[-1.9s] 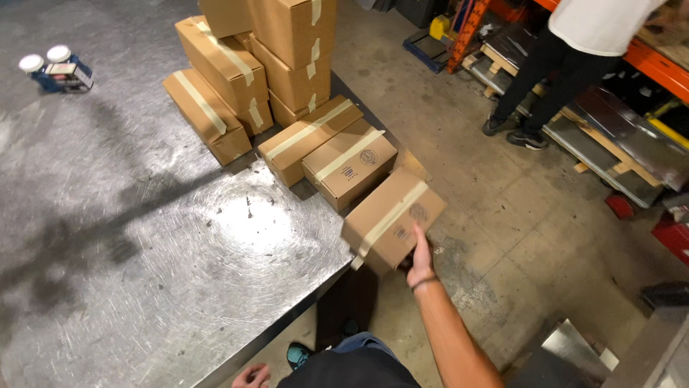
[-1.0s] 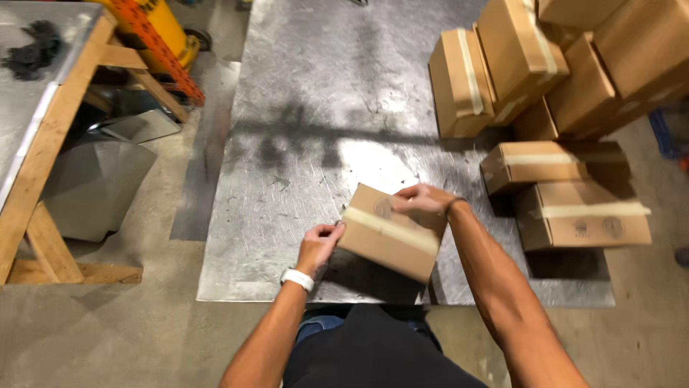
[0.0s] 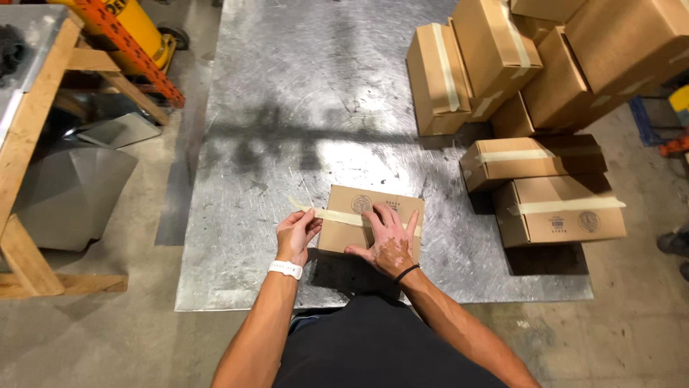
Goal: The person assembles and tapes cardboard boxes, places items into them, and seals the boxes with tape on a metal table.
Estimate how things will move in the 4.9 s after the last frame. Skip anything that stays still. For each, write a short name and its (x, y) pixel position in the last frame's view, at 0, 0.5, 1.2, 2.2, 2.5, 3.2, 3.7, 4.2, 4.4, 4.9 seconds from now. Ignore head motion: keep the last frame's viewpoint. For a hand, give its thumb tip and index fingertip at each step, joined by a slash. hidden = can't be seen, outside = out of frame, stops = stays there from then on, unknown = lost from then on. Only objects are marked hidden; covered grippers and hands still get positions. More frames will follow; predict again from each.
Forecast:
strip of masking tape: (347, 218) (346, 219) (327, 210) (324, 210) (322, 207) (321, 206) (321, 205) (319, 204) (321, 200) (324, 201)
left hand: (315, 209)/(311, 214) (317, 217)/(313, 214) (320, 212)/(320, 210) (310, 207)/(311, 204) (309, 196)/(312, 193) (307, 197)/(309, 198) (302, 194)/(303, 197) (307, 197)/(309, 200) (307, 191)/(309, 192) (304, 186)/(294, 181)
right hand: (345, 249)/(363, 215) (343, 250)/(364, 217) (317, 212)/(319, 203) (320, 207)/(322, 208) (318, 209)/(320, 208) (316, 202)/(320, 198) (312, 198)/(312, 192) stops

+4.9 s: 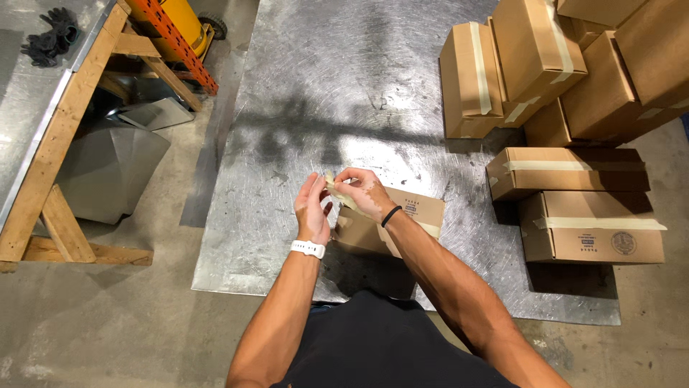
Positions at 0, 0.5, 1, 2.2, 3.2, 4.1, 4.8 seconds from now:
strip of masking tape: (342, 196) (337, 193) (340, 195) (446, 200) (442, 183) (199, 118) (246, 116)
left hand: (324, 180)/(315, 174) (323, 181)/(298, 170) (328, 182)/(297, 172) (408, 220)/(386, 181) (427, 208)/(431, 208) (186, 115)/(187, 120) (240, 121)/(242, 127)
right hand: (333, 188)/(332, 186) (328, 186)/(327, 175) (330, 186)/(332, 182) (451, 181)/(448, 178) (458, 128)/(469, 126) (228, 121)/(234, 120) (253, 110)/(263, 112)

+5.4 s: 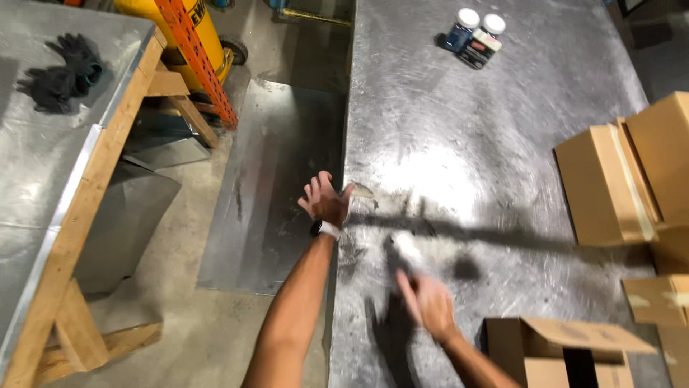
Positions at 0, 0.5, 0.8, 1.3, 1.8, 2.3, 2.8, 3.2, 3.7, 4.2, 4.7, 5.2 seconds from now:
small cardboard box with printed stamps: (560, 354) (560, 354) (552, 367) (545, 345) (559, 363) (563, 374) (537, 328) (547, 341) (518, 328) (509, 322) (547, 345) (565, 353)
black and white grit cloth pack: hidden hidden hidden (519, 344) (519, 344) (519, 344) (519, 344) (526, 355) outside outside outside outside
left hand: (343, 187)/(326, 182) (507, 313)/(483, 265) (542, 369)/(537, 326) (511, 288)/(489, 287) (566, 352)/(537, 311) (513, 365)/(510, 324) (515, 299)/(485, 299) (523, 303)/(489, 301) (504, 300)/(477, 299) (500, 295)/(475, 307) (528, 316)/(495, 308) (481, 316)/(489, 333)

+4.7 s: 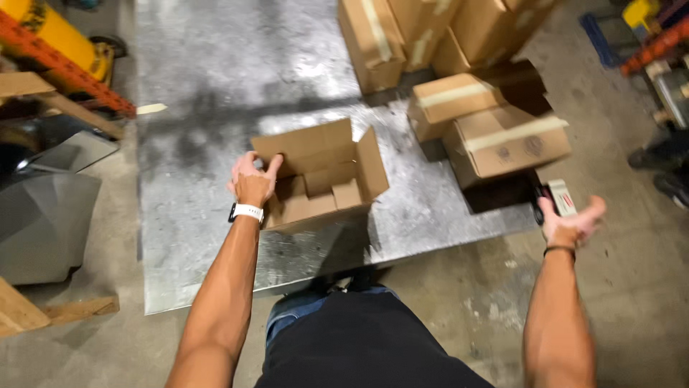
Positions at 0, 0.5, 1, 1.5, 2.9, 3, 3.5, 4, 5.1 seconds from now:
small cardboard box with printed stamps: (318, 180) (323, 178) (297, 191) (308, 185) (308, 194) (307, 192) (310, 180) stops
strip of masking tape: hidden hidden (294, 169) (312, 176) (136, 198) (92, 216) (62, 192) (126, 126) (150, 130)
left hand: (271, 154)/(259, 160) (220, 162)/(258, 181) (259, 204)/(227, 186) (313, 198)/(312, 163) (128, 190)/(125, 192) (101, 203)/(98, 211) (94, 194)/(78, 198) (132, 130)/(140, 133) (164, 133)/(132, 129)
right hand: (543, 203)/(581, 200) (388, 121)/(379, 147) (359, 188)/(357, 191) (346, 183)/(364, 166) (294, 191)/(305, 182) (277, 185)/(297, 176) (86, 188)/(110, 185) (135, 126)/(151, 130) (163, 173)/(191, 184)

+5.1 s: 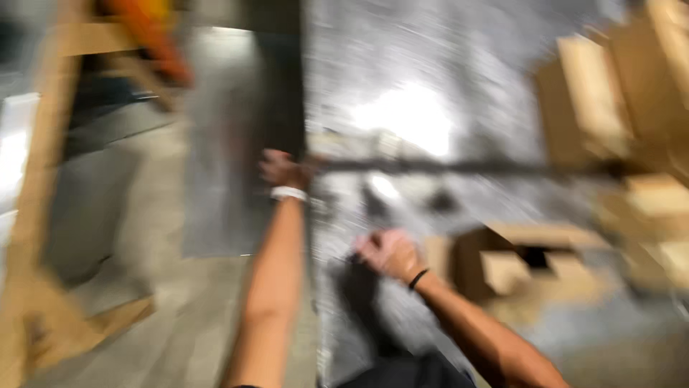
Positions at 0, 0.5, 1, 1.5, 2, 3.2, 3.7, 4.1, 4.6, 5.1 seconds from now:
small cardboard box with printed stamps: (517, 269) (514, 268) (513, 279) (536, 305) (495, 265) (419, 94) (338, 44) (335, 35) stops
small cardboard box with printed stamps: (662, 259) (662, 259) (662, 259) (662, 259) (662, 259) (662, 259) (662, 259) (662, 259) (631, 255) (504, 282)
strip of masking tape: (313, 164) (333, 156) stops
strip of masking tape: outside outside outside outside outside outside outside outside (664, 261) (526, 287)
left hand: (318, 165)/(283, 154) (490, 230)/(482, 207) (522, 250)/(465, 222) (547, 349)/(523, 327) (589, 351)/(546, 305) (421, 156)/(419, 151) (378, 74)/(365, 74) (549, 248)/(539, 246) (642, 268)/(590, 247) (524, 306)/(484, 278)
right hand: (360, 237)/(377, 247) (591, 275)/(591, 277) (535, 345)/(540, 298) (597, 290)/(573, 279) (557, 269)/(542, 255) (540, 263)/(526, 253) (578, 327)/(575, 324) outside outside (559, 264)/(562, 266)

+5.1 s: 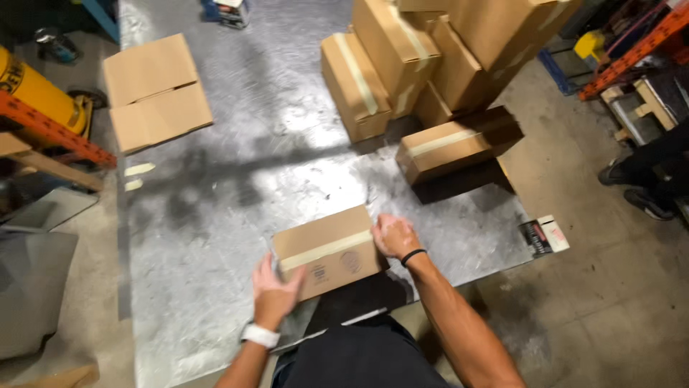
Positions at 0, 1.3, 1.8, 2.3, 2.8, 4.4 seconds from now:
small cardboard box with printed stamps: (328, 252) (333, 239) stops
strip of masking tape: (326, 249) (168, 288) (289, 273) (151, 264) (136, 221) (147, 195)
left hand: (306, 264)/(276, 249) (158, 272)/(159, 288) (311, 276)/(288, 257) (151, 267)/(160, 274) (145, 220)/(143, 234) (141, 199)/(133, 206)
right hand: (373, 222)/(381, 224) (332, 253)/(344, 246) (287, 267)/(294, 261) (186, 250)/(192, 249) (158, 215)/(170, 217) (195, 296)/(214, 312)

